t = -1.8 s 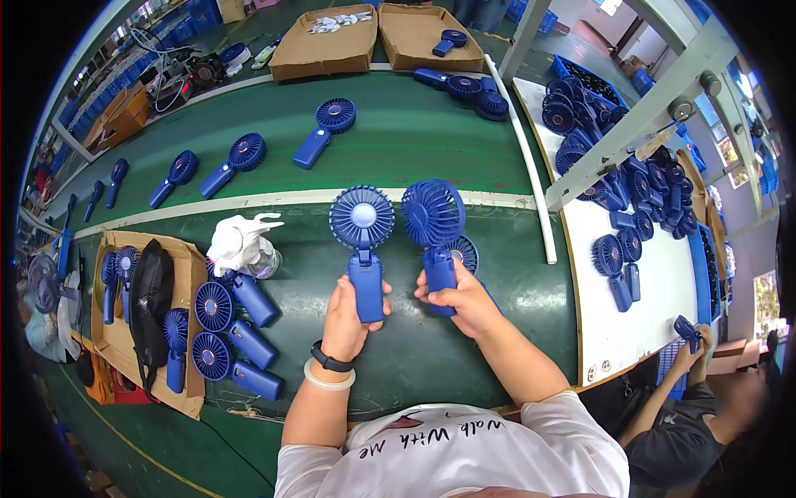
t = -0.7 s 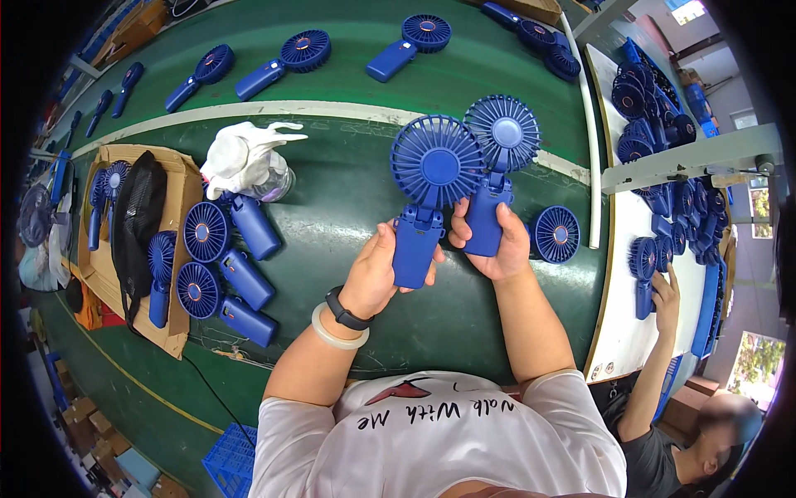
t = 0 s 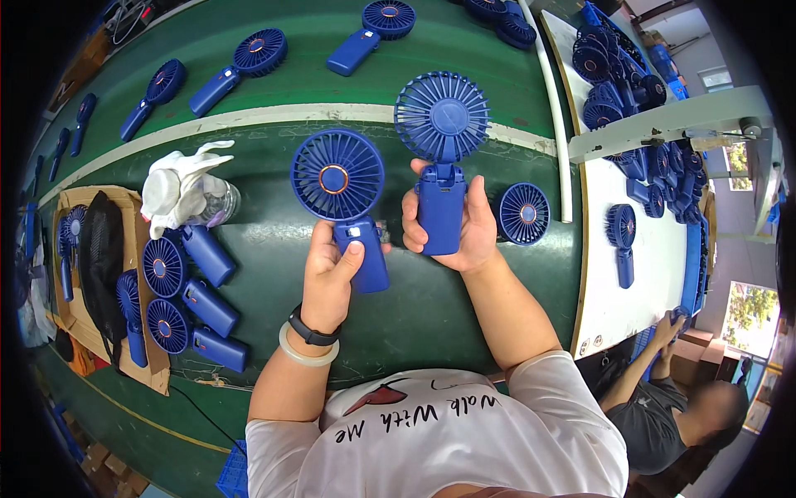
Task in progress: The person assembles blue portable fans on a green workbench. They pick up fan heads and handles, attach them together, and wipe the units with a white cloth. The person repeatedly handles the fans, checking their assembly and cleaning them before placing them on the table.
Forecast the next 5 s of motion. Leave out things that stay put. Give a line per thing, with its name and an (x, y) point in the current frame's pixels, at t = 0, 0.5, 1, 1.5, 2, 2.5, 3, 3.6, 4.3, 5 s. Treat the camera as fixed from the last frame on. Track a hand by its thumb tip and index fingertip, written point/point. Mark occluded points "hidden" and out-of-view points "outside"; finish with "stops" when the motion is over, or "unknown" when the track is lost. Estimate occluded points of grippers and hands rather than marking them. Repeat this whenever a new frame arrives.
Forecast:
blue portable fan: (347, 209) (332, 217) (340, 213) (337, 212) (334, 202) (326, 218) (318, 216) (307, 237) (313, 227) (317, 214)
blue portable fan: (442, 162) (449, 161) (449, 160) (441, 161) (439, 172) (428, 175) (423, 179) (362, 200) (361, 191) (351, 192)
blue portable fan: (515, 215) (515, 215) (515, 215) (515, 215) (515, 215) (515, 215) (515, 215) (515, 215) (500, 215) (451, 164)
left hand: (360, 240)/(356, 214) (364, 241)/(352, 209) (364, 238)/(357, 211) (357, 236)/(347, 212) (375, 251)/(348, 210) (375, 267)/(369, 229) (370, 270)/(366, 211) (347, 295)/(361, 201) (354, 282)/(354, 200) (343, 278)/(348, 201)
right hand: (485, 175)/(415, 159) (487, 177)/(420, 157) (488, 176)/(420, 157) (487, 174)/(414, 159) (429, 208)/(422, 178) (420, 209)/(417, 180) (415, 212)/(412, 185) (458, 267)/(471, 232) (495, 255)/(520, 222) (465, 191)/(431, 169)

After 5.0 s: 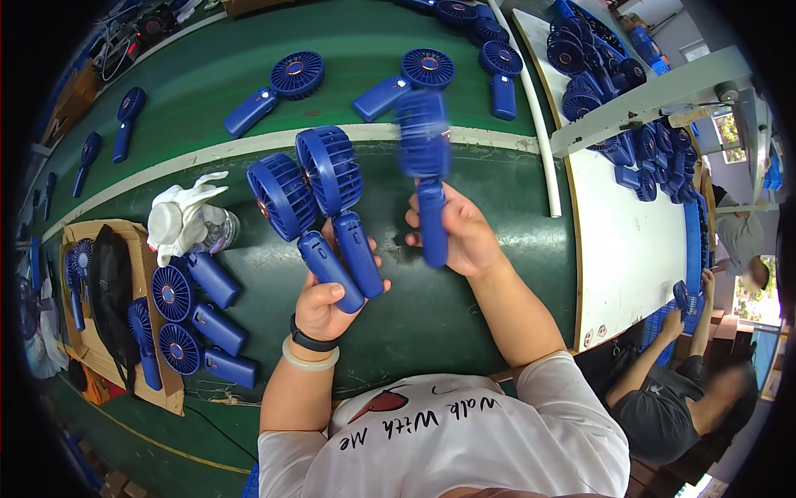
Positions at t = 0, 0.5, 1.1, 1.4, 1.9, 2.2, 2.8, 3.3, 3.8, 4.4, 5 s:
blue portable fan: (305, 233) (305, 233) (318, 242) (437, 237) (566, 199) (592, 208) (630, 229) (644, 238) stops
blue portable fan: (341, 209) (341, 210) (353, 208) (403, 197) (531, 174) (560, 182) (611, 204) (628, 213) stops
blue portable fan: (428, 174) (426, 177) (387, 181) (364, 178) (513, 165) (545, 169) (609, 222) (611, 236) (615, 222) stops
blue portable fan: (276, 91) (276, 91) (276, 91) (276, 91) (276, 91) (393, 70) (386, 247) (401, 222) stops
blue portable fan: (72, 286) (72, 286) (72, 286) (72, 286) (72, 286) (72, 286) (72, 286) (72, 293) (77, 282) hidden (403, 120)
blue portable fan: (86, 269) (86, 269) (86, 269) (86, 269) (86, 269) (86, 269) (86, 269) (86, 269) (96, 271) hidden (407, 239)
left hand: (340, 290)/(339, 218) (339, 294)/(338, 220) (384, 293)/(367, 234) (425, 300)/(399, 250) (318, 120)/(287, 81) (335, 106)/(321, 81) (356, 286)/(340, 242) (89, 308)/(72, 316) (101, 307)/(90, 298) unknown
right hand: (448, 197)/(415, 180) (419, 211)/(416, 184) (395, 270)/(390, 197) (427, 299)/(385, 224) (574, 231)/(509, 173) (599, 239)/(541, 183) (599, 250)/(616, 231) (575, 208)/(585, 192) (524, 216)/(523, 201) (506, 204)/(512, 187) (540, 101)/(458, 97)

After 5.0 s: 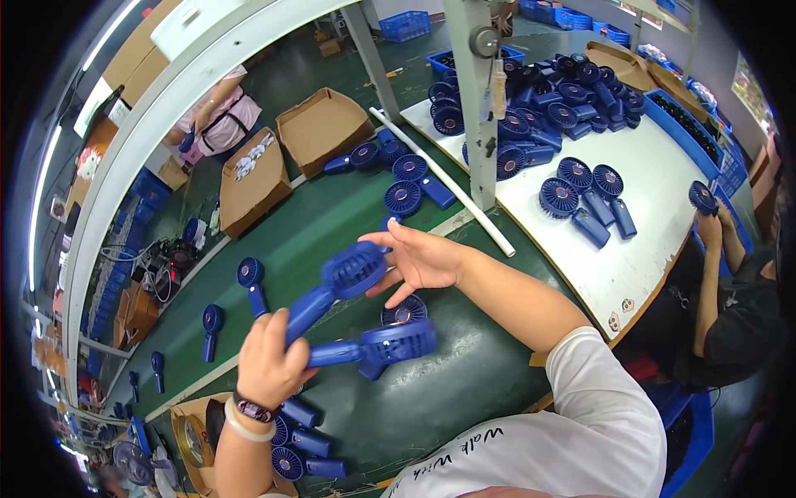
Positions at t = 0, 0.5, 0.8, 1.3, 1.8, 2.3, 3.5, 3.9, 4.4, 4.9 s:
blue portable fan: (333, 286) (404, 199) (411, 190) (388, 237) (389, 225) (367, 187) (332, 129) (350, 123) (340, 141) (340, 141)
blue portable fan: (376, 346) (387, 264) (350, 243) (351, 259) (337, 238) (305, 215) (311, 153) (294, 98) stops
left hand: (309, 365)/(296, 348) (347, 302)/(326, 275) (312, 244)/(311, 240) (318, 234)/(332, 237) (342, 299)/(349, 290) (360, 307)/(362, 301) (370, 315)/(366, 309) (371, 318)/(365, 313) (373, 314)/(367, 305) (393, 352)/(375, 331)
right hand: (390, 220)/(361, 247) (449, 195)/(434, 184) (436, 219)/(418, 207) (422, 258)/(407, 234) (417, 258)/(406, 223) (390, 207)/(371, 200) (332, 123)/(335, 127) (354, 111)/(354, 113) (391, 209)/(388, 198) (414, 262)/(411, 258)

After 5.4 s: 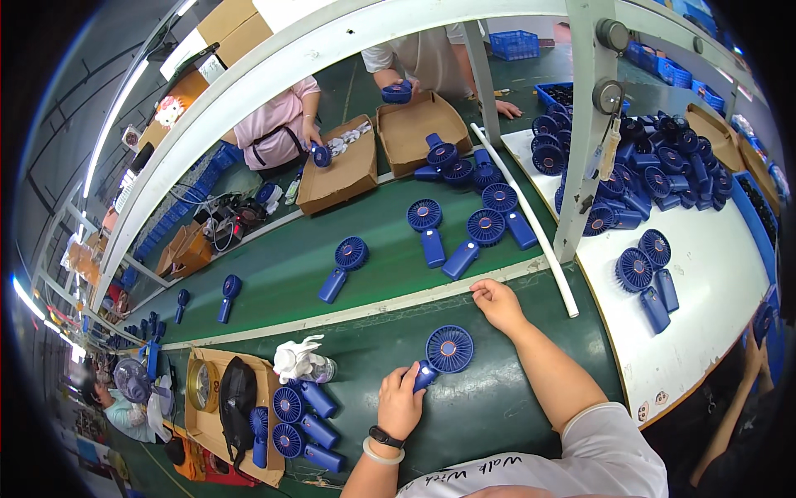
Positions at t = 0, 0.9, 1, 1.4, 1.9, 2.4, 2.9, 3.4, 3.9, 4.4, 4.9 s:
blue portable fan: (439, 361) (435, 364) (436, 363) (420, 355) (411, 357) (412, 356) (411, 355) (388, 351) (377, 353) (393, 355) (388, 356)
blue portable fan: (475, 242) (475, 242) (475, 242) (475, 242) (475, 242) (475, 242) (475, 242) (477, 237) (475, 335) (479, 346) (485, 350)
left hand: (422, 392)/(417, 365) (420, 397)/(413, 372) (419, 399)/(413, 373) (412, 393)/(401, 365) (395, 393)/(389, 378) (395, 393)/(389, 382) (406, 392)/(391, 366) (370, 372)/(398, 364) (372, 377)/(391, 360) (392, 376)/(406, 365) (405, 380)/(405, 367)
right hand: (476, 295)/(473, 290) (476, 296)/(475, 292) (477, 297)/(475, 293) (479, 302)/(477, 298) (482, 310)/(480, 304) (483, 311)/(481, 305) (481, 302)/(479, 297) (471, 257)/(460, 250) (485, 373)/(472, 367) (477, 391)/(463, 388) (475, 397)/(467, 395)

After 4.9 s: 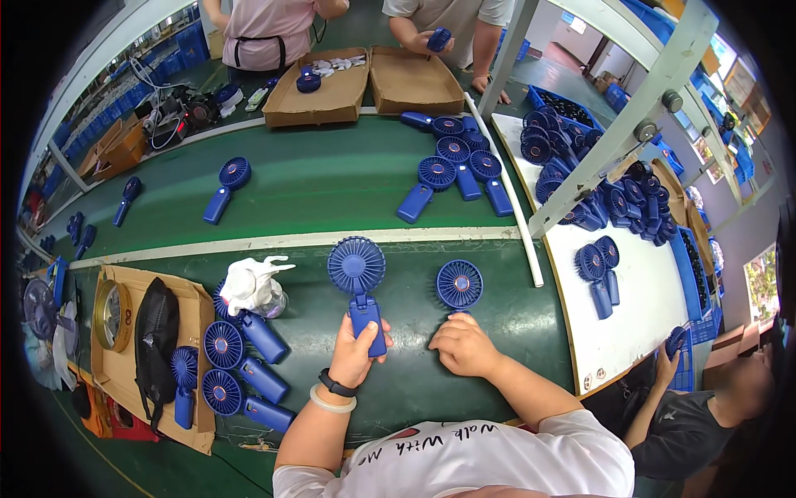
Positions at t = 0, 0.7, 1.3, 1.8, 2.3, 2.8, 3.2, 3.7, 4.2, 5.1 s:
blue portable fan: (361, 294) (348, 293) (356, 291) (343, 289) (367, 236) (361, 199) (371, 201) (371, 196) (379, 198) (392, 186)
blue portable fan: (459, 301) (449, 317) (436, 331) stops
blue portable fan: (427, 188) (427, 188) (427, 188) (427, 188) (427, 188) (427, 188) (427, 188) (432, 182) (458, 221) (471, 301)
left hand: (375, 324)/(371, 309) (370, 323)/(363, 303) (363, 318)/(367, 310) (365, 323)/(357, 309) (379, 263)/(378, 258) (388, 233)/(372, 216) (379, 222)/(382, 219) (396, 229)/(382, 214) (380, 217)/(388, 215) (397, 228)/(408, 202)
right hand: (442, 349)/(435, 346) (439, 369)/(433, 367) (437, 388)/(430, 386) (450, 320)/(445, 320) (416, 185)/(410, 181) (398, 146)/(403, 133) (387, 134)/(389, 124) (412, 206)/(423, 190) (470, 260)/(468, 229) (452, 203)/(441, 197)

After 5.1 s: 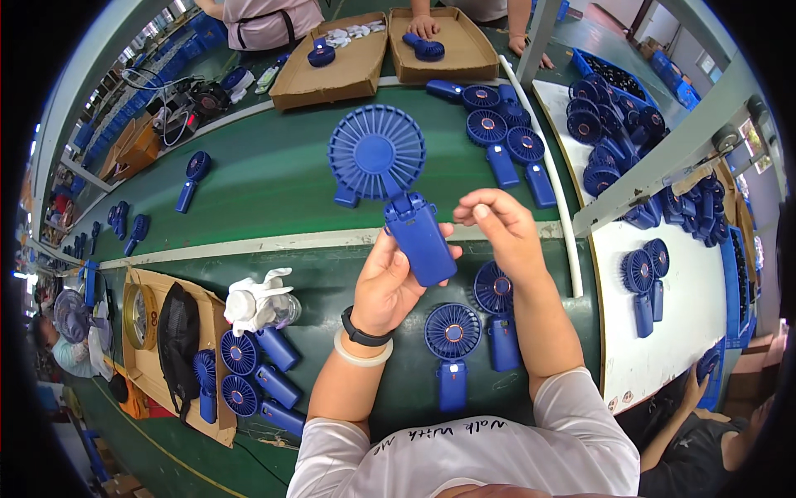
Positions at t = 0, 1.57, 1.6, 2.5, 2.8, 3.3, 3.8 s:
blue portable fan: (396, 193) (448, 201) (447, 200) (449, 202) (449, 200) (385, 206) (383, 209)
blue portable fan: (351, 187) (351, 187) (351, 187) hidden hidden (453, 160) (463, 148)
left hand: (400, 250)/(420, 210) (456, 271)/(425, 209) (456, 270)/(425, 208) (457, 270)/(426, 207) (459, 268)/(427, 207) (423, 244)/(402, 224) (424, 242)/(404, 226)
right hand: (475, 210)/(462, 200) (445, 242)/(441, 204) (444, 243)/(440, 204) (448, 234)/(445, 203) (447, 230)/(443, 202) (458, 179)/(472, 169) (494, 172)/(453, 161)

